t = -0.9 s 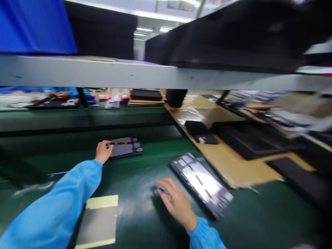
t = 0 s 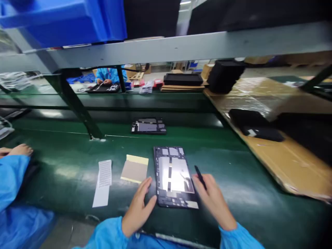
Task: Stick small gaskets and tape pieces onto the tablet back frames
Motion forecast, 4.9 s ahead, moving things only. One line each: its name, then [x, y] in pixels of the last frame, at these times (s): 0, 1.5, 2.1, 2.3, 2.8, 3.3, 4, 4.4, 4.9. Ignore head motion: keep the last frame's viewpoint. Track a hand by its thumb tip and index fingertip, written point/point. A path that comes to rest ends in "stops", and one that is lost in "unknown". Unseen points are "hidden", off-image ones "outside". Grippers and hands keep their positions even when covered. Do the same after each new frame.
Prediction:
black tablet back frame with silver plate: [175, 176] [165, 171] [171, 170] [171, 171] [172, 165] stops
black tweezers: [200, 177] [168, 166] [190, 182] [189, 187] [190, 188] [186, 190] [185, 193] [187, 192] [192, 197]
left hand: [152, 194]/[153, 179] [137, 180]/[139, 174] [159, 186]/[159, 190] [157, 189]/[160, 191] [164, 192]/[162, 177] [164, 194]/[165, 185] [163, 192]/[166, 185] [160, 190]/[162, 186] [168, 198]/[169, 200]
right hand: [194, 178]/[192, 178] [161, 170]/[162, 171] [179, 184]/[176, 185] [181, 189]/[179, 191] [180, 191]/[178, 194] [177, 192]/[174, 191] [177, 196]/[173, 194] [178, 195]/[175, 193] [179, 199]/[176, 197]

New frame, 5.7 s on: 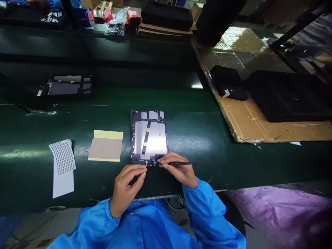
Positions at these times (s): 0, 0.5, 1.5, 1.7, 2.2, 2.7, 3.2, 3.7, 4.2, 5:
black tweezers: [175, 163] [175, 164] [177, 163] [174, 165] [148, 167] [66, 134] [63, 138] [171, 168] [172, 176] [171, 176]
left hand: [143, 173]/[147, 172] [138, 165]/[142, 162] [138, 164]/[141, 162] [131, 165]/[133, 164] [74, 171]/[73, 161] [68, 150]/[61, 134] [69, 151]/[62, 134] [90, 173]/[87, 161] [140, 161]/[143, 151] [141, 161]/[144, 151]
right hand: [163, 166]/[160, 166] [163, 167]/[160, 166] [165, 166]/[163, 165] [165, 167]/[162, 167] [135, 170]/[130, 171] [53, 144]/[59, 143] [51, 147]/[58, 147] [159, 164]/[160, 162] [159, 168]/[160, 170] [157, 168]/[158, 170]

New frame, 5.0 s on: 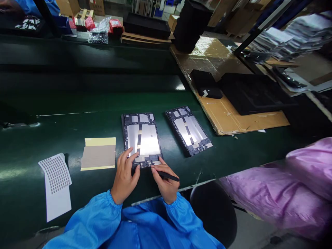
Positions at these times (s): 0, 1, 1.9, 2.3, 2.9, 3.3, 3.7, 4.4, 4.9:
black tablet back frame with silver plate: [142, 140] [142, 140] [142, 140] [142, 140] [142, 140] [142, 139] [143, 139] [125, 96] [113, 96]
black tweezers: [167, 175] [166, 175] [166, 175] [166, 176] [165, 176] [168, 175] [171, 177] [112, 111] [205, 129]
left hand: [137, 165]/[138, 154] [137, 165]/[139, 154] [137, 165]/[139, 154] [137, 165]/[139, 154] [143, 165]/[142, 152] [143, 165]/[143, 152] [139, 166]/[136, 153] [112, 81]/[108, 70] [158, 142]/[154, 125]
right hand: [153, 169]/[154, 170] [153, 169]/[153, 171] [154, 169]/[153, 171] [153, 170]/[153, 171] [153, 169]/[153, 171] [155, 169]/[155, 170] [162, 170]/[160, 172] [102, 115]/[102, 116] [203, 126]/[203, 130]

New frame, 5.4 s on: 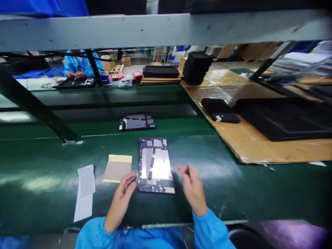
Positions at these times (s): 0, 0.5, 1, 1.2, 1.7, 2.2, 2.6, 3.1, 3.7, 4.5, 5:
black tablet back frame with silver plate: [156, 165] [150, 164] [150, 164] [152, 162] [154, 160] [154, 160] [154, 160] [154, 160] [154, 160] [149, 159] [149, 159]
black tweezers: [187, 172] [161, 194] [164, 196] [175, 186] [168, 180] [167, 183] [167, 184] [168, 185] [169, 184] [114, 151] [114, 152]
left hand: [134, 182]/[134, 175] [132, 187]/[143, 197] [134, 188]/[145, 195] [146, 197]/[145, 184] [146, 189]/[147, 187] [146, 189]/[148, 186] [146, 189]/[148, 186] [146, 188]/[148, 185] [147, 189]/[149, 186] [122, 178]/[123, 170] [123, 178]/[123, 172]
right hand: [180, 171]/[175, 171] [154, 198]/[147, 195] [155, 198]/[150, 197] [168, 187]/[165, 185] [160, 184]/[157, 182] [159, 187]/[157, 184] [160, 187]/[158, 185] [160, 188]/[157, 186] [160, 187]/[158, 185] [106, 154]/[112, 154] [107, 156]/[112, 156]

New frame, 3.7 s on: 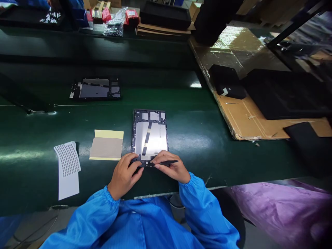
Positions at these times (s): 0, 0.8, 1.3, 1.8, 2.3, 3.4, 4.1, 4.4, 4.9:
black tweezers: [165, 163] [98, 126] [99, 128] [100, 127] [98, 127] [130, 134] [168, 155] stops
left hand: [140, 166]/[142, 164] [111, 156]/[112, 147] [113, 156]/[112, 149] [112, 156]/[111, 148] [113, 156]/[111, 149] [110, 154]/[109, 145] [151, 166]/[150, 163] stops
right hand: [155, 165]/[153, 164] [88, 130]/[97, 130] [90, 133]/[97, 132] [91, 129]/[96, 128] [89, 132]/[96, 132] [122, 139]/[124, 139] [161, 161]/[158, 161] stops

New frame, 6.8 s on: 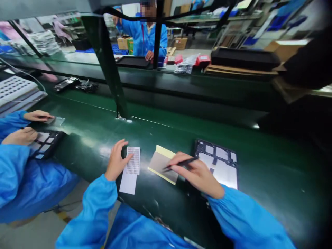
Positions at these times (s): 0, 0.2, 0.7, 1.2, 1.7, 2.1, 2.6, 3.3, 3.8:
black tweezers: [181, 164] [150, 145] [147, 146] [151, 147] [261, 237] [268, 247] [265, 245] [260, 244] [259, 243]
left hand: [131, 153]/[129, 144] [134, 151]/[134, 141] [138, 155]/[139, 145] [135, 153]/[137, 143] [199, 209]/[205, 209] [209, 201]/[210, 203] [211, 202]/[213, 204] [210, 203]/[213, 203] [209, 204]/[217, 205]
right hand: [174, 166]/[170, 167] [142, 147]/[142, 148] [139, 149]/[139, 150] [143, 150]/[143, 151] [240, 221]/[243, 224] [242, 222]/[243, 226] [239, 220]/[240, 223] [236, 219]/[238, 222] [235, 218]/[239, 223]

